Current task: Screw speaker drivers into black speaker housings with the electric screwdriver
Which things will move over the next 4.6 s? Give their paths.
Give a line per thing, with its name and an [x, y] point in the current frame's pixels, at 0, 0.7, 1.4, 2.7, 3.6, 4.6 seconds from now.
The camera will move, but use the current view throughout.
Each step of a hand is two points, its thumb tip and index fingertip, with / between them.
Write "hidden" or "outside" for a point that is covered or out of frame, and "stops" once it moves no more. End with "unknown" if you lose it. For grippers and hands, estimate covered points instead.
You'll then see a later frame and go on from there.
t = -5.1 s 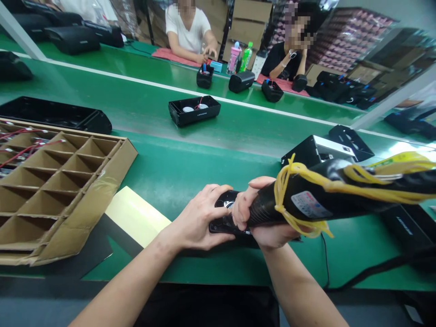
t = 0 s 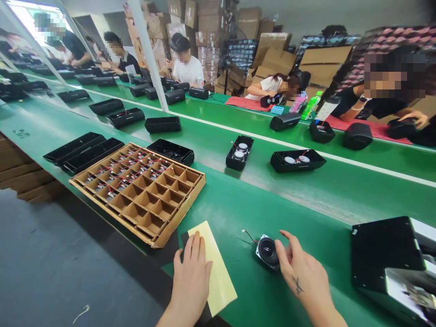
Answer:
yellow backing sheet with black foam: [210, 268] [215, 283] [218, 258] [213, 250] [214, 256] [209, 249]
left hand: [204, 258]/[205, 239] [191, 254]/[190, 254] [197, 248]/[194, 247] [196, 251]/[195, 254] [206, 269]/[205, 270] [178, 248]/[187, 242]
right hand: [278, 241]/[280, 235] [204, 252]/[201, 251] [198, 249]/[195, 248] [200, 252]/[196, 255] [210, 265]/[208, 266] [204, 252]/[188, 253]

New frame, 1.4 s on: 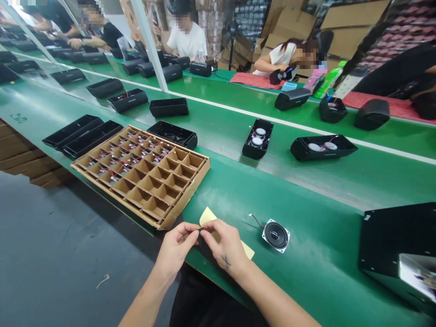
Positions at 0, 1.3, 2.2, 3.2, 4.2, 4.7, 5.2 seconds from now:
yellow backing sheet with black foam: [225, 241] [219, 233] [221, 240] [214, 231] [212, 223] [205, 219] [205, 219]
thin black foam strip: hidden hidden hidden hidden [216, 224] [233, 235] [302, 265]
left hand: [203, 231]/[200, 230] [202, 234]/[201, 236] [214, 252]/[212, 252] [184, 230]/[193, 225] [167, 213]/[166, 213] [220, 241]/[220, 231] [262, 250]/[267, 253]
right hand: [204, 232]/[201, 231] [207, 235]/[203, 238] [217, 248]/[216, 249] [211, 236]/[195, 237] [183, 220]/[184, 215] [237, 240]/[231, 218] [275, 260]/[276, 229]

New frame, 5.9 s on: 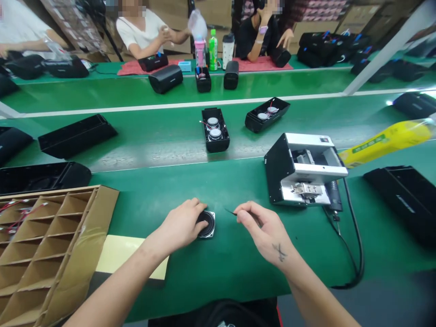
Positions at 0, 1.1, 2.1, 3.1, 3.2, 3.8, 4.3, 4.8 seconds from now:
round speaker driver with red wire: [204, 223] [204, 258] [204, 255] [206, 258] [206, 258] [205, 257] [204, 253] [209, 259]
thin black foam strip: [237, 213] [219, 236] [221, 236] [219, 238] [219, 237] [220, 240] stops
left hand: [204, 218]/[208, 210] [208, 242]/[216, 238] [210, 237]/[221, 241] [207, 237]/[213, 244] [207, 237]/[212, 244] [205, 239]/[208, 243] [204, 238]/[201, 243] [206, 243]/[207, 248]
right hand: [237, 210]/[233, 217] [209, 235]/[208, 242] [210, 234]/[209, 243] [220, 235]/[223, 244] [222, 235]/[224, 244] [222, 238]/[224, 248] [223, 239]/[223, 246] [226, 237]/[228, 248]

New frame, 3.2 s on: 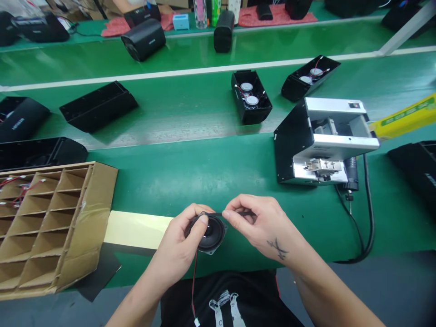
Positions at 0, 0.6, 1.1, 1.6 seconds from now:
left hand: [209, 213]/[215, 220] [208, 215]/[210, 220] [207, 214]/[203, 220] [208, 219]/[210, 224]

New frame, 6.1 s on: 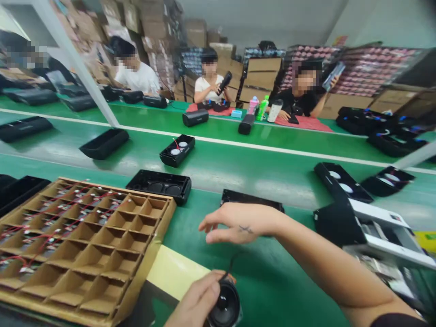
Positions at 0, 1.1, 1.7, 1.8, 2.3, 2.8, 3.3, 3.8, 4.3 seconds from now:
round speaker driver with red wire: [223, 303] outside outside outside outside [250, 322] [249, 304] [234, 280] [246, 306]
thin black foam strip: [228, 269] [253, 299] [257, 303] [257, 303] [260, 300] [261, 300] [258, 283] [240, 249] [241, 265]
left hand: [219, 284]/[230, 283] [240, 309]/[251, 319] [241, 304]/[253, 317] [242, 303]/[254, 316] [243, 295]/[250, 306] [247, 291]/[249, 305] [249, 288]/[253, 288] [230, 260]/[234, 262] [241, 286]/[245, 280]
right hand: [205, 244]/[199, 235] [263, 290]/[270, 302] [270, 294]/[275, 305] [272, 294]/[276, 305] [280, 298]/[285, 313] [277, 301]/[282, 315] [283, 276]/[278, 250] [257, 265]/[254, 282] [283, 264]/[272, 254]

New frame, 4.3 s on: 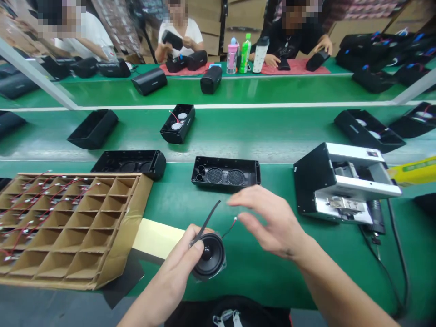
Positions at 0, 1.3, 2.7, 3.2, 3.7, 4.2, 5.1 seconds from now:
round speaker driver with red wire: [208, 254] [217, 267] [221, 256] [227, 251] [229, 259] [232, 261] [234, 261]
thin black foam strip: [206, 223] [220, 241] [230, 239] [234, 234] [232, 241] [235, 241] [236, 241]
left hand: [200, 240]/[212, 234] [211, 245]/[221, 255] [219, 236]/[219, 247] [220, 236]/[225, 237] [226, 246]/[231, 234] [227, 246]/[234, 236] [230, 243]/[234, 248]
right hand: [237, 215]/[227, 208] [237, 230]/[239, 237] [244, 237]/[246, 247] [230, 242]/[233, 239] [234, 254]/[234, 244] [249, 233]/[254, 240] [250, 237]/[249, 242]

